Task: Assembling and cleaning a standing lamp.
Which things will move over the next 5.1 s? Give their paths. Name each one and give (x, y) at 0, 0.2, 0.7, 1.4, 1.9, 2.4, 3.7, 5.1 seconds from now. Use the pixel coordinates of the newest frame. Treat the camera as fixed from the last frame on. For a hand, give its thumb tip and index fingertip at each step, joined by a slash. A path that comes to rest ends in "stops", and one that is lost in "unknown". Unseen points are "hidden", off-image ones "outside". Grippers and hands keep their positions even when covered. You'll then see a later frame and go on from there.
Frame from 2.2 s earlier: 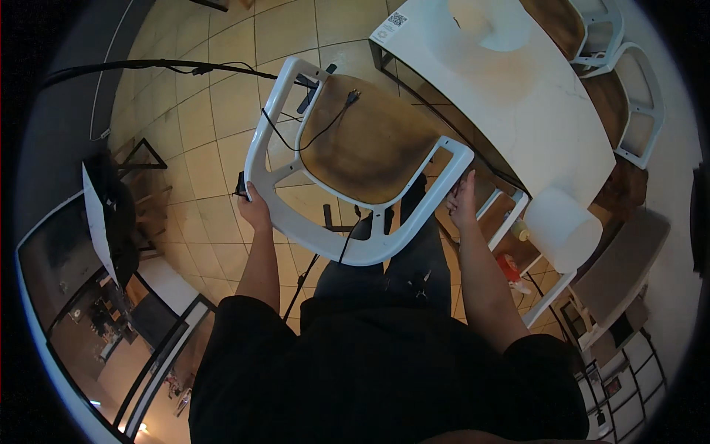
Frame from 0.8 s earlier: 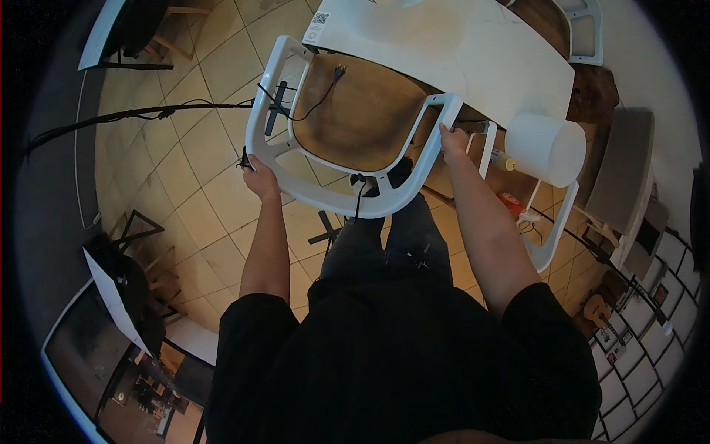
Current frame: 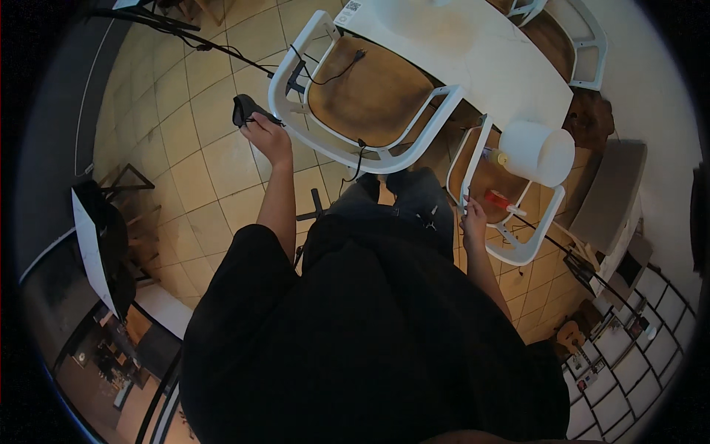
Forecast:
gray and yellow cloth: (246, 110) (287, 87) (468, 189) (512, 274) (548, 268) (531, 274) (528, 265) (506, 356)
bunch of thin black metal rods: (257, 120) (286, 100) (446, 187) (503, 266) (514, 262) (515, 247) (555, 253) hidden
left hand: (257, 113)/(263, 117) (279, 94)/(292, 100) (457, 187)/(467, 184) (511, 269)/(506, 273) (521, 256)/(516, 260) (525, 249)/(526, 242) (554, 265)/(555, 263) (521, 371)/(522, 370)
right hand: (469, 200)/(463, 197) (455, 182)/(452, 177) (490, 209)/(488, 196) (531, 259)/(527, 240) (558, 271)/(554, 260) (508, 293)/(528, 283) (524, 271)/(527, 261) (502, 358)/(508, 354)

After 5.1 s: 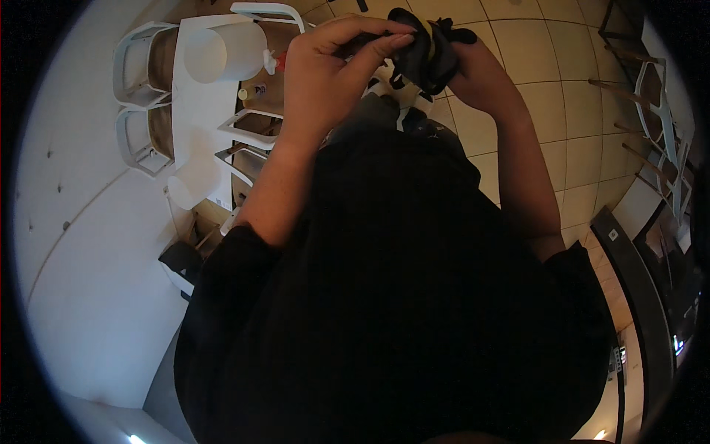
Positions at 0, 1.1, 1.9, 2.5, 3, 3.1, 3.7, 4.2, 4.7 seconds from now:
gray and yellow cloth: (425, 53) outside outside hidden hidden hidden outside outside outside
left hand: (400, 41)/(405, 30) outside unknown
right hand: (431, 63)/(418, 49) outside outside unknown

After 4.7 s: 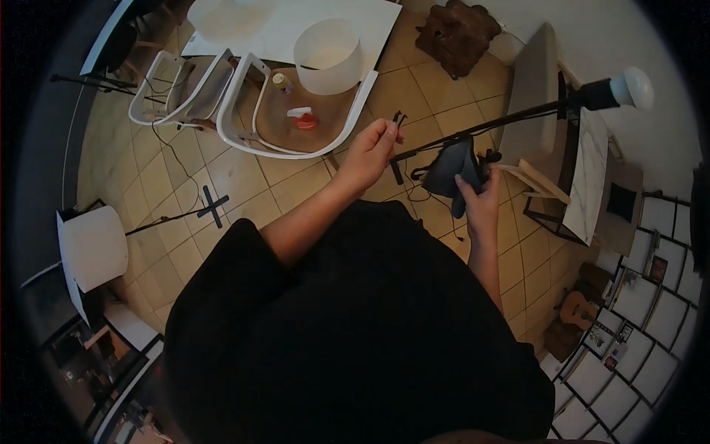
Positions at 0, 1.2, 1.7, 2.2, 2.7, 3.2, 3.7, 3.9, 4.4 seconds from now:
gray and yellow cloth: (453, 172) (356, 153) (345, 156) (330, 163) (308, 154) stops
bunch of thin black metal rods: (397, 122) (297, 157) (292, 151) (284, 161) (265, 134) (356, 143) (429, 162) (440, 158) (444, 176)
thin black hooked metal rod: hidden hidden hidden hidden hidden hidden hidden (474, 166) (538, 175)
left hand: (396, 127)/(399, 140) (324, 164)/(307, 161) (320, 156)/(294, 161) (295, 161)/(285, 166) (283, 136)/(272, 144) (362, 130)/(374, 137) (440, 154)/(445, 161) (449, 143)/(454, 150) (452, 149)/(455, 154)
right hand: (459, 175)/(474, 157) (374, 159)/(379, 140) (370, 161)/(373, 158) (364, 180)/(361, 170) (356, 173)/(364, 147) (398, 153)/(395, 139) (454, 153)/(449, 148) (489, 161)/(482, 157) (540, 178)/(533, 171)

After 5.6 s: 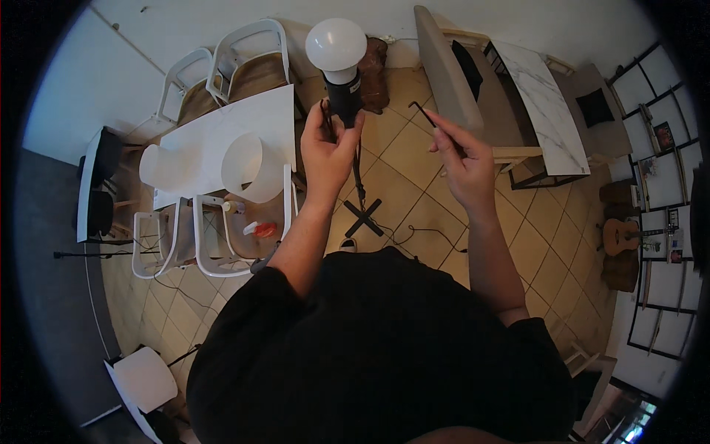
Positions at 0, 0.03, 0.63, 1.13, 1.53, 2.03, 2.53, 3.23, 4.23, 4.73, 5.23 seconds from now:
black lamp stand with bulb: (349, 117) (349, 117) (351, 108) (362, 108) (360, 104) (379, 103) (383, 97) (377, 87) (372, 97) (363, 98) (375, 98)
bunch of thin black metal rods: (327, 120) (327, 120) (329, 111) (340, 107) (340, 98) hidden hidden hidden (355, 102) (347, 101) (358, 100)
thin black hooked metal rod: (435, 125) (435, 125) (410, 117) (417, 106) (410, 118) (404, 119) (403, 110) (397, 98) (399, 97) (393, 96) (404, 99)
left hand: (364, 118)/(344, 103) (364, 120)/(344, 103) (354, 115)/(350, 92) (366, 115)/(367, 96) (361, 109)/(364, 89) (378, 103)/(383, 93) (381, 99)/(387, 88) (376, 92)/(379, 83) (372, 105)/(365, 87) (369, 101)/(361, 83) (375, 104)/(369, 86)
right hand: (438, 135)/(429, 116) (438, 132)/(429, 112) (428, 129)/(418, 112) (435, 120)/(425, 104) (426, 135)/(416, 114) (423, 154)/(411, 122) (425, 152)/(410, 116) (434, 128)/(404, 99) (438, 113)/(405, 91) (437, 116)/(401, 89) (444, 117)/(411, 92)

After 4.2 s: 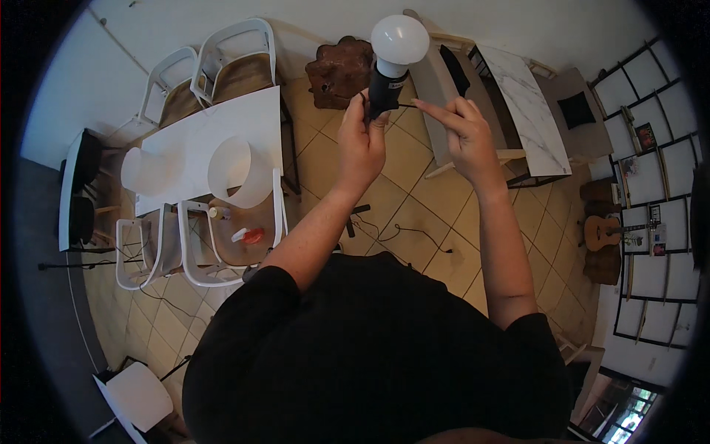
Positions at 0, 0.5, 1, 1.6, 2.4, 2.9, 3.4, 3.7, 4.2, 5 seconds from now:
thin black hooked metal rod: (410, 105) (406, 106) (416, 109) (431, 111) (425, 111) (427, 114) (426, 114) (428, 113) (414, 110) (399, 107)
right hand: (447, 123)/(418, 101) (447, 126)/(415, 99) (453, 127)/(424, 102) (488, 111)/(493, 56) (416, 138)/(462, 81) (402, 146)/(425, 84) (407, 160)/(432, 91) (403, 154)/(429, 82) (409, 142)/(438, 81) (410, 137)/(430, 72)

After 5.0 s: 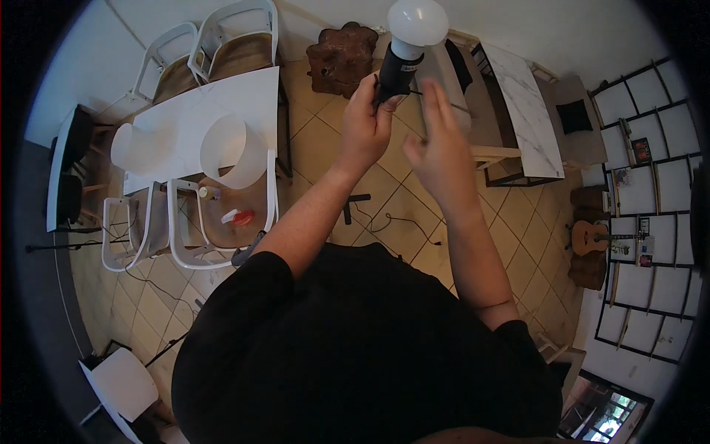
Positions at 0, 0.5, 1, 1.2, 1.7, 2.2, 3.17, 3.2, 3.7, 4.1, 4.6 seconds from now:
black lamp stand with bulb: (393, 84) (385, 85) (385, 83) (381, 86) (386, 81) (408, 92) (408, 92) (408, 92) (408, 92) (419, 122) (419, 122)
bunch of thin black metal rods: (376, 89) (369, 90) (367, 88) (364, 89) (367, 97) (334, 122) (348, 217) (348, 217) hidden hidden hidden
thin black hooked metal rod: (419, 93) (439, 102) (425, 98) (417, 98) (441, 100) (465, 100) (465, 100) (465, 100) hidden hidden hidden
thin black hooked metal rod: hidden hidden hidden hidden hidden hidden (384, 195) (393, 192) (483, 210) (494, 213) (490, 210)
left hand: (394, 95)/(389, 78) (399, 96)/(384, 77) (392, 92)/(372, 74) (389, 93)/(369, 76) (403, 102)/(384, 84) (359, 129)/(357, 107) (349, 199)/(367, 185) (344, 192)/(362, 177) (389, 125)/(386, 101) (404, 108)/(404, 99) (402, 116)/(400, 104)
right hand: (424, 124)/(455, 63) (460, 113)/(472, 91) (428, 95)/(442, 106) (418, 95)/(441, 112) (451, 111)/(468, 93) (426, 168)/(434, 152) (390, 189)/(391, 184) (402, 183)/(401, 178) (500, 205)/(497, 203) (511, 210)/(510, 210) (506, 206)/(504, 207)

